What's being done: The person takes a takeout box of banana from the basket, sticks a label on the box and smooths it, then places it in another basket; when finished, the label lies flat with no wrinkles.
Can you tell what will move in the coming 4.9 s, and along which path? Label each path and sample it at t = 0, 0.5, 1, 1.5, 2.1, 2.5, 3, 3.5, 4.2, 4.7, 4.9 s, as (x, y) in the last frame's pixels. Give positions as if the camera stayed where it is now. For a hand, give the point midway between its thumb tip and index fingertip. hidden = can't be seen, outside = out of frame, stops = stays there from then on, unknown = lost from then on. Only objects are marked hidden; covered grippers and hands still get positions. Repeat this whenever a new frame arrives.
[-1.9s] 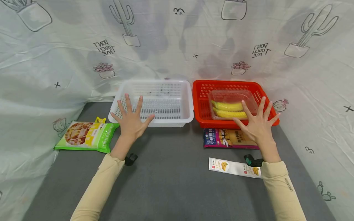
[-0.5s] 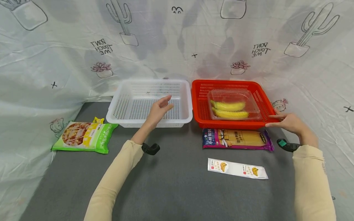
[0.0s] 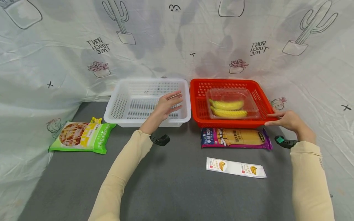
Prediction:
left hand: (179, 95) (196, 93) (208, 96) (214, 100) (212, 100) (213, 102) (216, 101) (222, 102) (224, 106) stops

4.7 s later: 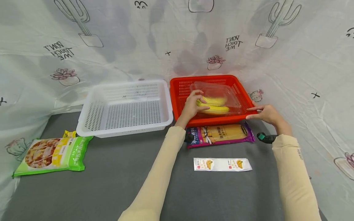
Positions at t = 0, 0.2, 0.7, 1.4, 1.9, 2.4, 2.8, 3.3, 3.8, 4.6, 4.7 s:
clear plastic box of bananas: (216, 98) (216, 98) (216, 95) (216, 95) (211, 94) (210, 95) (205, 96) (198, 99) (186, 107) (173, 130) (172, 131)
left hand: (207, 106) (206, 105) (205, 102) (202, 100) (196, 99) (193, 100) (186, 102) (175, 105) (159, 114) (142, 145) (141, 147)

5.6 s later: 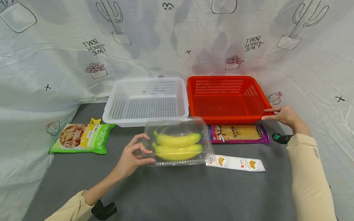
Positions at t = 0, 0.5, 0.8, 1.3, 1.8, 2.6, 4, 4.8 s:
clear plastic box of bananas: (177, 142) (168, 147) (166, 148) (163, 149) (156, 148) (152, 147) stops
left hand: (149, 159) (142, 164) (139, 166) (131, 167) (123, 168) (119, 166) (119, 162) (112, 153)

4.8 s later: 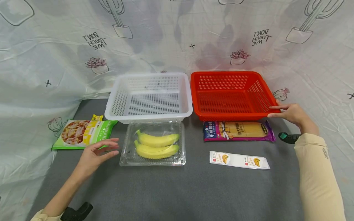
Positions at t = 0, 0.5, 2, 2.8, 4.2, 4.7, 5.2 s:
white label backing strip: (239, 161) (239, 161) (238, 160) (237, 154) stops
left hand: (115, 150) (143, 148) (220, 159) (216, 159) (212, 161) stops
right hand: (270, 111) (270, 111) (251, 166) (233, 154) (225, 155) (224, 156) (223, 158)

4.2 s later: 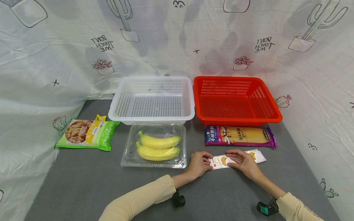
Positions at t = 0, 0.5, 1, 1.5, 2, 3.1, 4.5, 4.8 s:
banana label sticker: (221, 162) (220, 162) (220, 162) (221, 162) (221, 163) (228, 146) (190, 137) (183, 133)
left hand: (212, 165) (212, 165) (212, 165) (212, 165) (211, 165) (195, 153) (130, 157) (130, 157)
right hand: (226, 160) (225, 161) (223, 162) (224, 162) (226, 163) (234, 146) (195, 137) (188, 132)

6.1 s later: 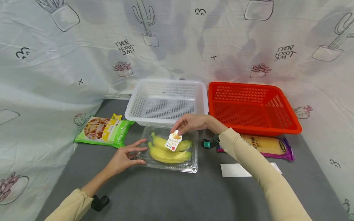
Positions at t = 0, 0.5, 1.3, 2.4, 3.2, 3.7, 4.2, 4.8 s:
left hand: (143, 157) (144, 157) (144, 157) (144, 156) (143, 157) (144, 156) (138, 143) (133, 119)
right hand: (173, 136) (167, 137) (167, 140) (164, 147) (164, 143) (175, 130) (189, 142) (183, 160)

